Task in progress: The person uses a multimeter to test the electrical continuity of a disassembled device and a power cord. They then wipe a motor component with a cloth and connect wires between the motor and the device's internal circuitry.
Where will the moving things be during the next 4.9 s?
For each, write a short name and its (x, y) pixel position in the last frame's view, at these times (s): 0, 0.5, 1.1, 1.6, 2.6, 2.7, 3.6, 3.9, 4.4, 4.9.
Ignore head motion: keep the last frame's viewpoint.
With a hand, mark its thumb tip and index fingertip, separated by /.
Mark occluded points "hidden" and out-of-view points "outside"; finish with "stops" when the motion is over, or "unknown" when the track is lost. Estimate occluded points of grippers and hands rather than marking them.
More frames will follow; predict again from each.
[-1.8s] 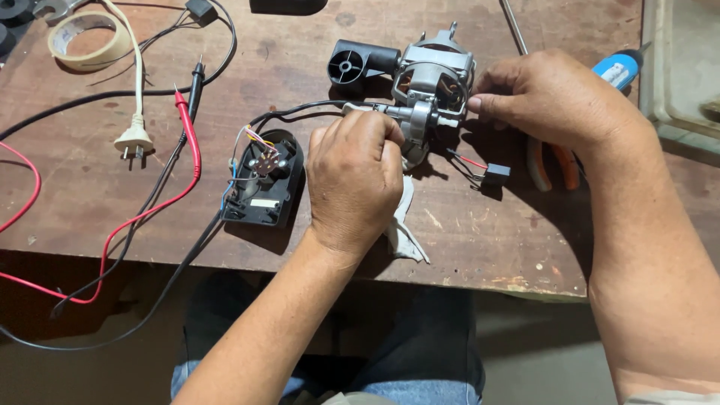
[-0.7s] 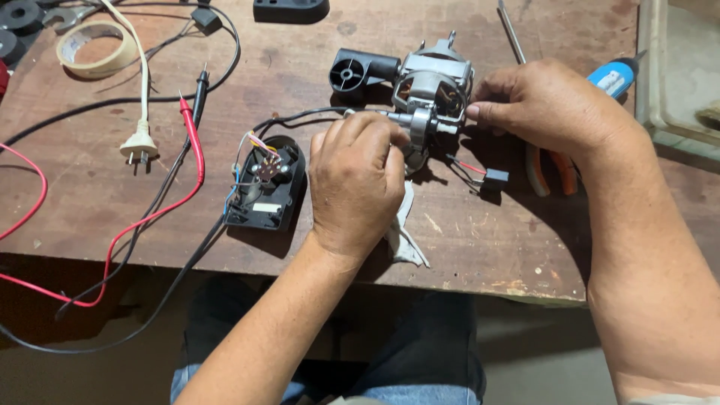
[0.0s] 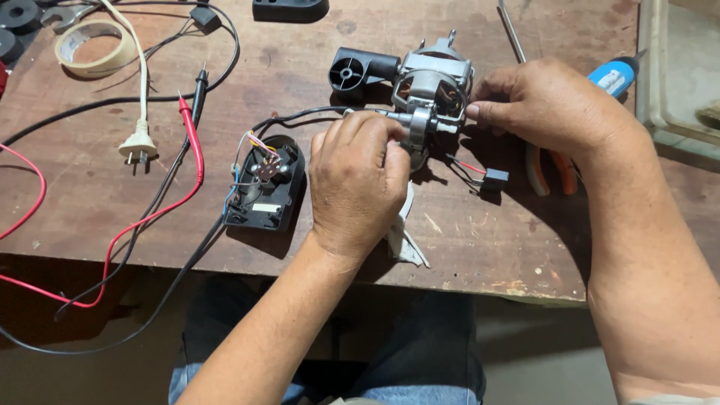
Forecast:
white cloth rag: (403, 227) (403, 221) (403, 226) (402, 225) (403, 222) (403, 237) (403, 225) (401, 222) (398, 232) (413, 192)
left hand: (390, 146)/(399, 138) (386, 148)/(400, 142) (394, 142)/(396, 139) (388, 147)/(396, 144) (389, 150)/(399, 145) (394, 151)/(399, 141) (392, 141)/(392, 139) (383, 151)/(391, 144) (430, 170)/(406, 183) (470, 236)/(435, 233)

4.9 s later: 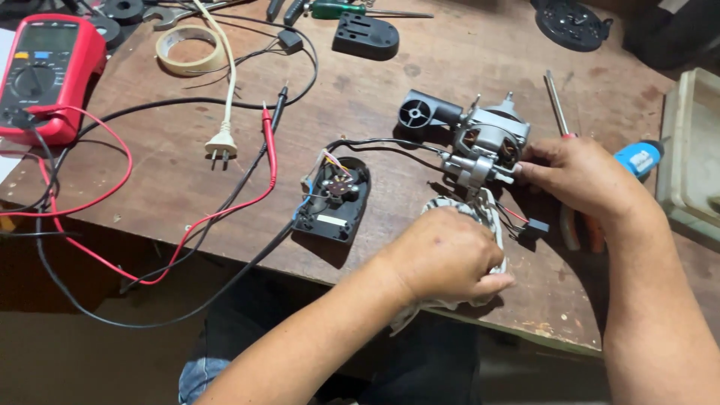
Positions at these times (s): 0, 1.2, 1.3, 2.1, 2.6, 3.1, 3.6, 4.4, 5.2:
white cloth rag: (464, 231) (448, 233) stops
silver fan motor with black bracket: (488, 144) (476, 144) (478, 146) (475, 136) stops
black motor cable: (385, 141) (397, 151) (395, 154) (370, 138) (371, 125) (372, 126) (364, 118) (364, 118) (373, 126)
left hand: (512, 279)/(475, 270) (386, 161)/(386, 157) (387, 164)/(386, 158) (348, 158)/(356, 153) (365, 139)/(346, 141) (347, 134)/(363, 141) (332, 127)/(370, 127) (336, 121)/(370, 124) (347, 131)/(363, 135)
right hand: (518, 170)/(520, 177) (483, 198)/(495, 115) (485, 199)/(497, 114) (476, 188)/(497, 108) stops

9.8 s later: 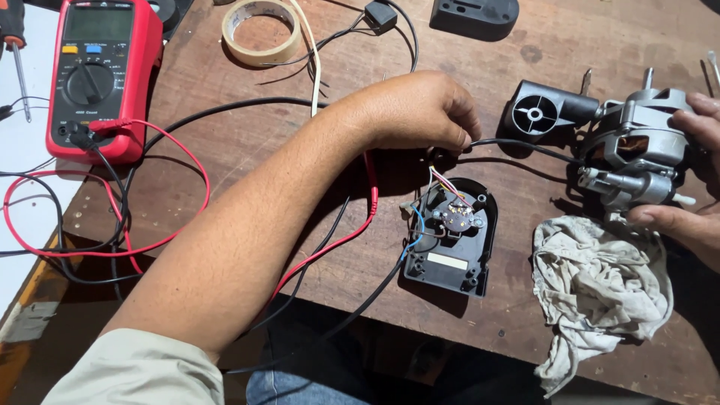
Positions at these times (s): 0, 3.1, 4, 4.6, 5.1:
silver fan motor with black bracket: (634, 147) (639, 149) (656, 155) stops
left hand: (460, 144)/(475, 150) (478, 88)/(471, 88) (447, 93)/(439, 90) outside (509, 336)/(424, 254)
right hand: (637, 215)/(681, 116) (653, 213)/(690, 111) outside (688, 148)/(698, 103) (712, 209)/(707, 172)

